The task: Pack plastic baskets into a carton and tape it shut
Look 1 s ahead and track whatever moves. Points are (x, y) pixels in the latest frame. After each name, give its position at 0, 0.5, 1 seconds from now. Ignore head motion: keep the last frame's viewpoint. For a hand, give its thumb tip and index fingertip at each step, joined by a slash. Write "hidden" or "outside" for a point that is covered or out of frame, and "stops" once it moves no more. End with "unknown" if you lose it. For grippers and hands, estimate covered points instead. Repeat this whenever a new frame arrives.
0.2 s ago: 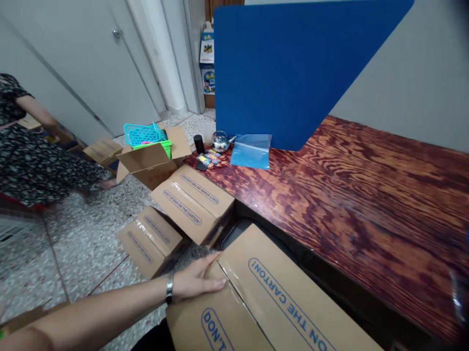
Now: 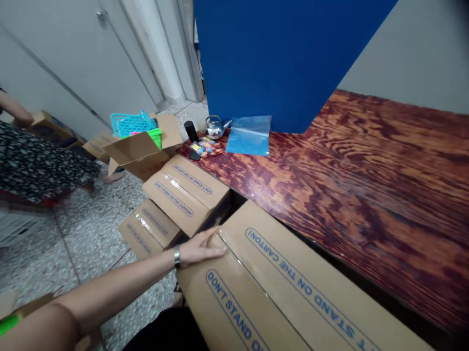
cardboard carton with blue lettering: (280, 304) (275, 279) (274, 279)
left hand: (227, 252)/(231, 233) (231, 237)/(225, 218) (230, 233)/(221, 217)

